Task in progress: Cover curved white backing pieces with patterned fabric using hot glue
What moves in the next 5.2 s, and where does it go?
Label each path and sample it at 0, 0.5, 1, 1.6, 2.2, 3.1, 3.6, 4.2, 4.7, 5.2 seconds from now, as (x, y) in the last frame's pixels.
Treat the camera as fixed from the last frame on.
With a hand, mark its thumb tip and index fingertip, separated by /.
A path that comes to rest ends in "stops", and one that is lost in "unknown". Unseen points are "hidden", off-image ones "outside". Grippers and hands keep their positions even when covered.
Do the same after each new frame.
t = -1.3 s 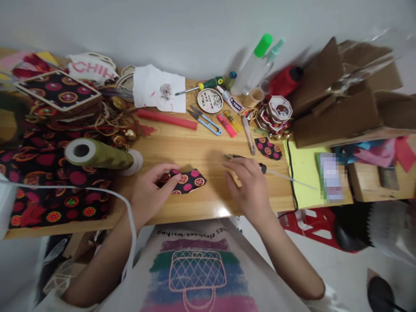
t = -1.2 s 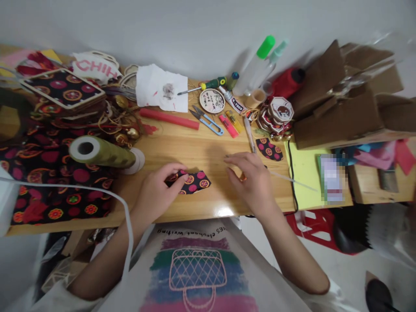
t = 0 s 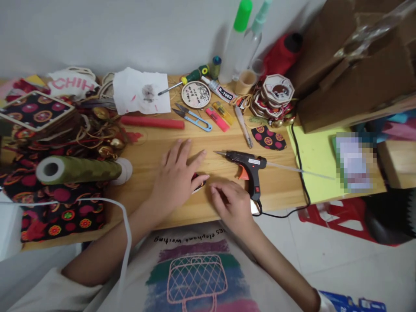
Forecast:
curved patterned fabric piece on white backing: (198, 185) (195, 185) (194, 186) (191, 187) (186, 188) (187, 189) (189, 184) (187, 188) stops
left hand: (204, 174)/(205, 152) (205, 165)/(207, 144) (206, 173)/(213, 152) (208, 174)/(213, 152) (211, 173)/(215, 150) (214, 174)/(216, 149) (209, 181)/(212, 155) (212, 175)/(213, 151) (205, 166)/(205, 154) (212, 151)/(210, 153)

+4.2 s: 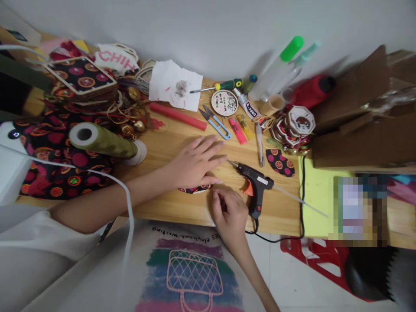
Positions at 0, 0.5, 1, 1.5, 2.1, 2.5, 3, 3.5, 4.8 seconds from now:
curved patterned fabric piece on white backing: (196, 187) (197, 185) (197, 185) (197, 185) (197, 185) (197, 185) (197, 185) (197, 188) (188, 179)
left hand: (219, 181)/(226, 158) (216, 171)/(218, 159) (224, 158)/(222, 159) (215, 150)/(212, 153) (176, 73)/(178, 73) (174, 68)/(170, 68) (181, 80)/(182, 61) (191, 191)/(194, 175) (184, 182)/(181, 186)
right hand: (217, 195)/(211, 194) (217, 194)/(212, 194) (217, 195)/(212, 195) (217, 195)/(211, 196) (220, 197)/(212, 199) (220, 197)/(212, 198) (221, 200)/(218, 212) (243, 193)/(260, 193) (241, 190)/(256, 195)

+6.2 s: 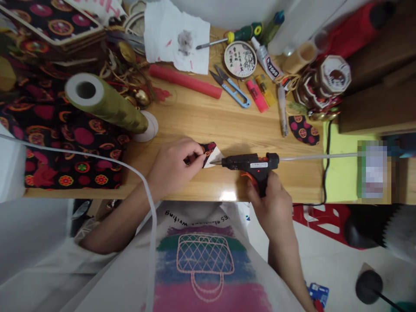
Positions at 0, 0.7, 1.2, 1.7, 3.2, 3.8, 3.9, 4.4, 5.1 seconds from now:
right hand: (248, 179)/(255, 173) (239, 180)/(255, 177) (237, 179)/(253, 176) (241, 179)/(252, 176) (238, 179)/(251, 174) (242, 177)/(255, 176) (240, 178)/(253, 175) (243, 177)/(256, 175) (248, 171)/(255, 168)

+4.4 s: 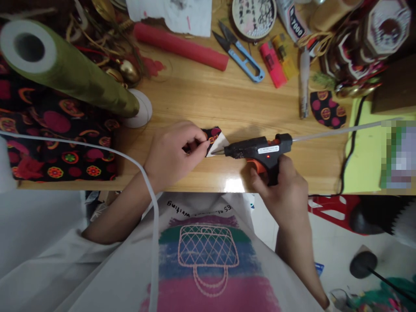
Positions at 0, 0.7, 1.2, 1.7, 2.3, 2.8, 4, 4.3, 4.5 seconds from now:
black hot glue gun: (263, 152) (264, 145) (262, 143) (263, 142) (261, 142) (263, 145) stops
right hand: (251, 167)/(266, 164) (258, 161)/(265, 157) (253, 161)/(265, 157) (254, 158)/(266, 153) (255, 157)/(266, 152) (254, 158)/(265, 154) (255, 160)/(267, 157) stops

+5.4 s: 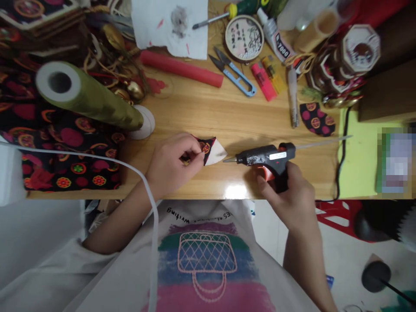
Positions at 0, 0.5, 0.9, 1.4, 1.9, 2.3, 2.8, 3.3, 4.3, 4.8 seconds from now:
black hot glue gun: (271, 159) (283, 144) stops
left hand: (201, 153)/(197, 162) (201, 152)/(200, 161) (203, 154)/(203, 160) (202, 178)/(205, 147) (204, 187)/(208, 151) (204, 186)/(209, 152) (203, 188)/(214, 159) (199, 192)/(209, 160) (206, 196)/(210, 155) (207, 196)/(214, 160)
right hand: (256, 175)/(272, 171) (267, 157)/(281, 157) (266, 158)/(288, 155) (231, 170)/(222, 158) (229, 163)/(222, 157) (223, 153)/(222, 160) (224, 155)/(226, 159) (227, 159)/(231, 162) (224, 172)/(221, 154) (228, 172)/(222, 155)

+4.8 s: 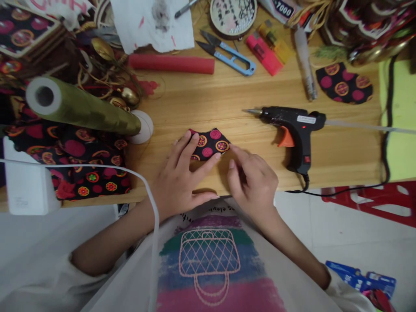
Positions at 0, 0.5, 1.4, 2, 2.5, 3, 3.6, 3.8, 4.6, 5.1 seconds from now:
curved patterned fabric piece on white backing: (207, 144) (208, 144) (208, 143) (210, 144) (211, 145) (209, 144) (209, 146) (206, 148) (220, 144) (211, 150)
left hand: (216, 193)/(218, 154) (216, 191)/(218, 155) (213, 185)/(215, 155) (215, 176)/(209, 137) (213, 179)/(204, 136) (213, 179)/(210, 141) (213, 171)/(213, 142) (210, 171)/(212, 149) (222, 148)/(220, 151) (209, 155)/(209, 160)
right hand: (233, 165)/(225, 147) (234, 164)/(226, 149) (225, 167)/(217, 153) (222, 167)/(217, 153) (218, 168)/(213, 150) (219, 167)/(217, 148) (233, 174)/(224, 160) (289, 169)/(289, 157) (268, 139)/(298, 137) (270, 139)/(296, 141)

